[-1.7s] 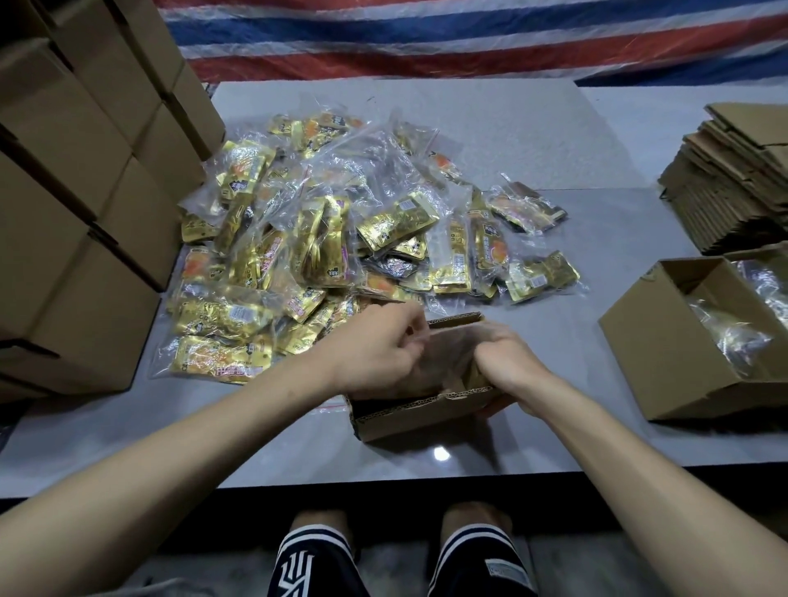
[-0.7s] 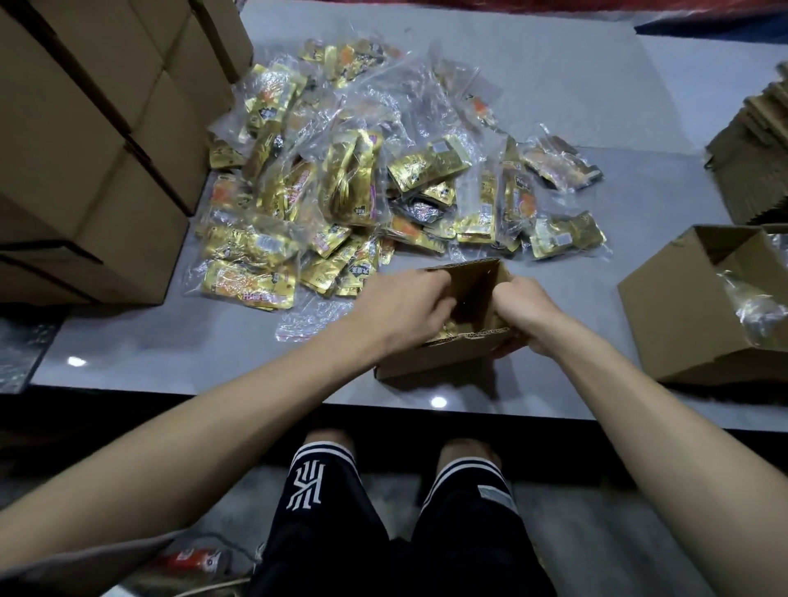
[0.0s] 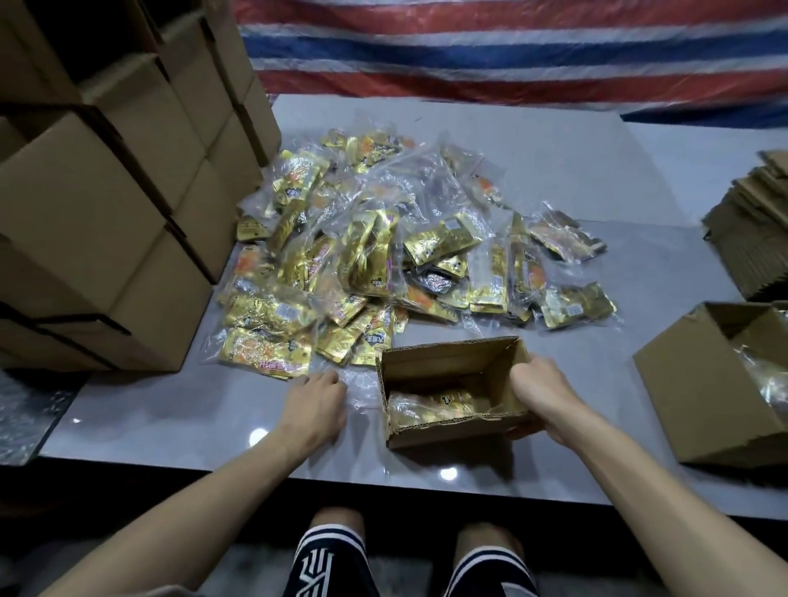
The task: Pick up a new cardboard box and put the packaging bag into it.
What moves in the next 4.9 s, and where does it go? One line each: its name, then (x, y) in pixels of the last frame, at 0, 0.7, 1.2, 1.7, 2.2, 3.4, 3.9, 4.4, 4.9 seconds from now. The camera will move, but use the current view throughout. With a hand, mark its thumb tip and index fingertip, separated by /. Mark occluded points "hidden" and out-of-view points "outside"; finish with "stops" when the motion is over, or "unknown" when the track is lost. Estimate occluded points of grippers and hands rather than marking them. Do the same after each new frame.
small brown cardboard box: (453, 394) (453, 393) (452, 394) (451, 396) (447, 395) (446, 384) (444, 389) (447, 393) (463, 381)
clear zip bag of gold packets: (355, 345) (358, 346) (357, 328) (401, 299) (471, 257) (482, 392) (460, 382) (462, 393) (480, 391)
left hand: (337, 396)/(339, 392) (335, 341)/(333, 354) (364, 276)/(366, 294) (384, 239)/(388, 259) (455, 169)/(461, 201) (474, 374)/(458, 392) (444, 360)/(434, 378) (458, 378)/(449, 368) (443, 408)/(467, 389)
right hand: (518, 384)/(499, 374) (517, 386)/(495, 376) (517, 385)/(497, 372) (522, 388)/(507, 380) (515, 382)/(497, 381) (503, 375)/(497, 372) (503, 375)/(498, 374) (497, 372)/(496, 374) (531, 393)/(525, 377)

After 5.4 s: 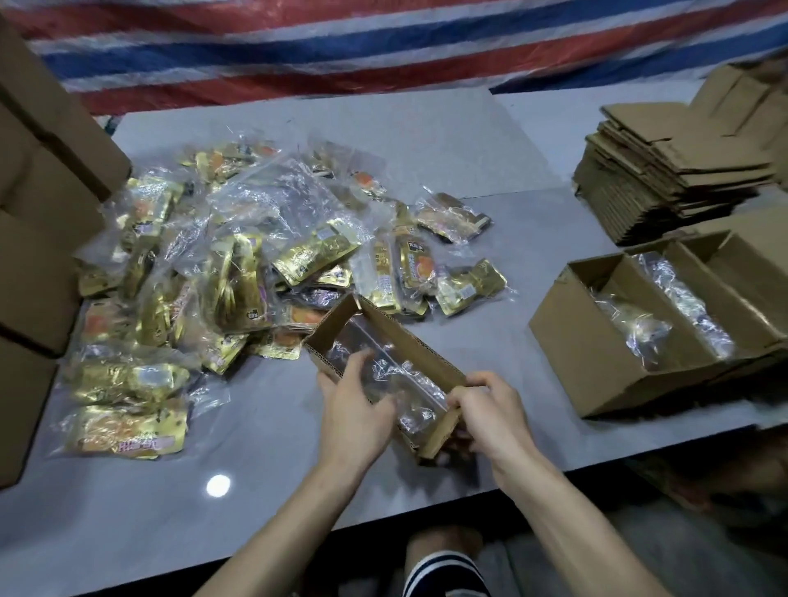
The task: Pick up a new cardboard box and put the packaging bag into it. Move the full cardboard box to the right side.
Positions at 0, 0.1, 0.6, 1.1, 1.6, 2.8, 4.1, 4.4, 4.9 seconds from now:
small brown cardboard box: (388, 375) (401, 374) (533, 354) (557, 336) (560, 337) (469, 350) stops
small brown cardboard box: outside outside outside outside outside outside outside outside (282, 381)
left hand: (391, 395)/(379, 348) (392, 399)/(392, 361) (512, 374)/(508, 340) (531, 349)/(526, 324) (540, 351)/(537, 328) (421, 325)/(436, 321) outside outside (199, 429)/(193, 420)
right hand: (449, 401)/(450, 383) (457, 390)/(461, 379) (568, 358)/(579, 331) (605, 345)/(599, 326) (612, 347)/(603, 333) (507, 322)/(493, 301) (280, 344)/(272, 356) (282, 343)/(281, 356) (344, 280)/(310, 291)

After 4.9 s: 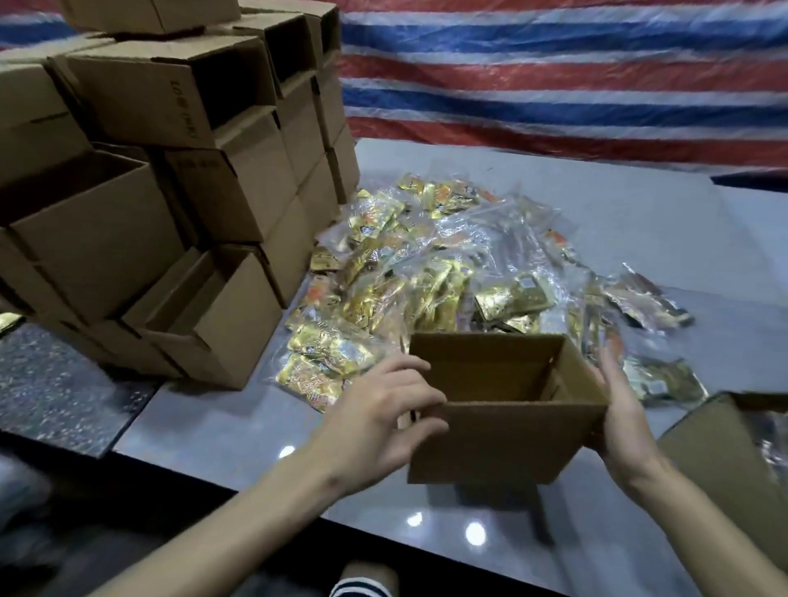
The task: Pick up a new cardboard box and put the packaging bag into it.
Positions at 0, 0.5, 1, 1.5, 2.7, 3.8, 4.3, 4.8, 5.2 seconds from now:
small brown cardboard box: (502, 406) (514, 422) (501, 411) (500, 409) (490, 404) (471, 408) (474, 413) (483, 419) (482, 410)
clear zip bag of gold packets: (323, 363) (323, 363) (323, 363) (335, 375) (375, 354) (562, 348) (556, 375) (583, 369) (566, 379)
left hand: (442, 418)/(438, 409) (469, 434)/(455, 427) (450, 422)/(432, 410) (329, 344)/(315, 327) (379, 349)/(393, 330) (564, 323)/(564, 326) (531, 350)/(537, 342) (535, 355)/(541, 332) (528, 372)/(508, 377)
right hand: (600, 340)/(551, 337) (589, 438)/(566, 421) (581, 431)/(565, 411) (578, 431)/(566, 406) (566, 418)/(556, 402) (561, 412)/(552, 405) (565, 419)/(553, 402) (568, 415)/(553, 397) (569, 407)/(555, 400)

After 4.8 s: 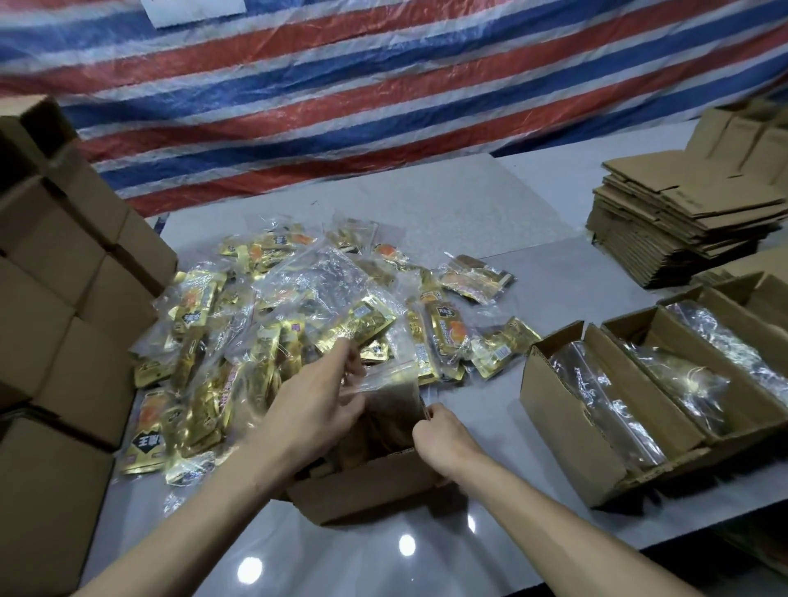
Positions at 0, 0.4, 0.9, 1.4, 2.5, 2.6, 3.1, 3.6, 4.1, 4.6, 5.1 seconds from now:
small brown cardboard box: (363, 468) (362, 457) (389, 431) (388, 425) (375, 436) (373, 444) (370, 448) (370, 448) (371, 461) (374, 458) (379, 455)
clear zip bag of gold packets: (376, 412) (369, 427) (337, 429) (318, 419) (318, 419) (318, 419) (336, 452) (340, 456) (357, 459) (369, 457) (390, 447)
large clear zip bag with gold packet: (335, 295) (335, 295) (335, 295) (333, 303) (349, 263) (357, 245) (364, 241) (314, 307) (354, 366) (370, 397) (387, 418)
left hand: (366, 394)/(359, 371) (370, 410)/(363, 419) (331, 389)/(335, 382) (290, 302)/(277, 285) (308, 219)/(308, 232) (308, 204)/(302, 220) (277, 168)/(282, 200) (225, 241)/(217, 274) (292, 313)/(285, 340) (327, 375)/(349, 375) (367, 461)/(338, 443)
right hand: (423, 431)/(416, 412) (427, 419)/(421, 412) (432, 385)/(439, 405) (432, 379)/(441, 390) (424, 362)/(431, 359) (406, 379)/(420, 370) (387, 424)/(400, 408) (425, 422)/(419, 423) (428, 428)/(436, 450) (415, 459)/(423, 429) (410, 417)/(407, 415)

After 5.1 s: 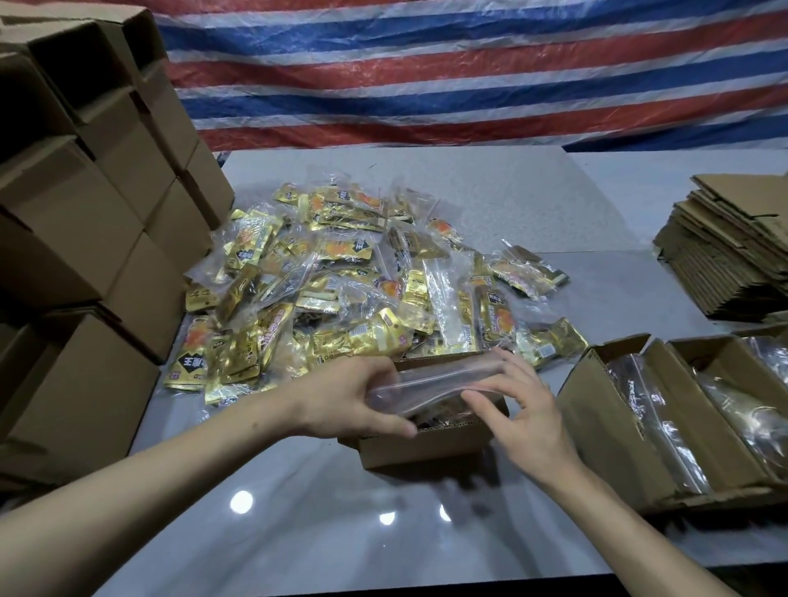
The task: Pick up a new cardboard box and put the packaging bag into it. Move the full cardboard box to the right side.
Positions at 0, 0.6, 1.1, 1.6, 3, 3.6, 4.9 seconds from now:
small brown cardboard box: (425, 421) (419, 416) (411, 398) (433, 399) (565, 246) (650, 252) (722, 295)
large clear zip bag with gold packet: (433, 388) (428, 398) (441, 394) (450, 401) (555, 242) stops
left hand: (414, 424)/(388, 401) (395, 404)/(380, 400) (457, 424)/(426, 413) (405, 418)/(425, 389) (532, 266)/(545, 285) (634, 261)/(647, 275) (651, 279)/(645, 298)
right hand: (460, 392)/(460, 389) (461, 384)/(467, 373) (451, 362)/(460, 378) (468, 439)/(470, 416) (662, 275)/(655, 237) (725, 266)/(731, 265) (744, 278)/(727, 261)

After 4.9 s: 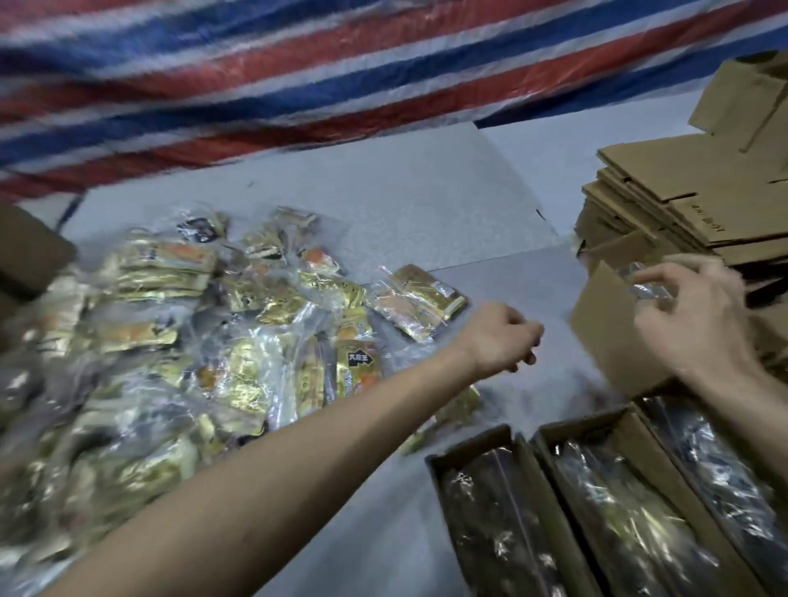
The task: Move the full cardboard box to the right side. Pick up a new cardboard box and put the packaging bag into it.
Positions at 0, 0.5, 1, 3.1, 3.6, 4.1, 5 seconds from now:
small brown cardboard box: (634, 320) hidden hidden hidden outside stops
small brown cardboard box: hidden outside outside hidden (58, 494) outside (241, 555)

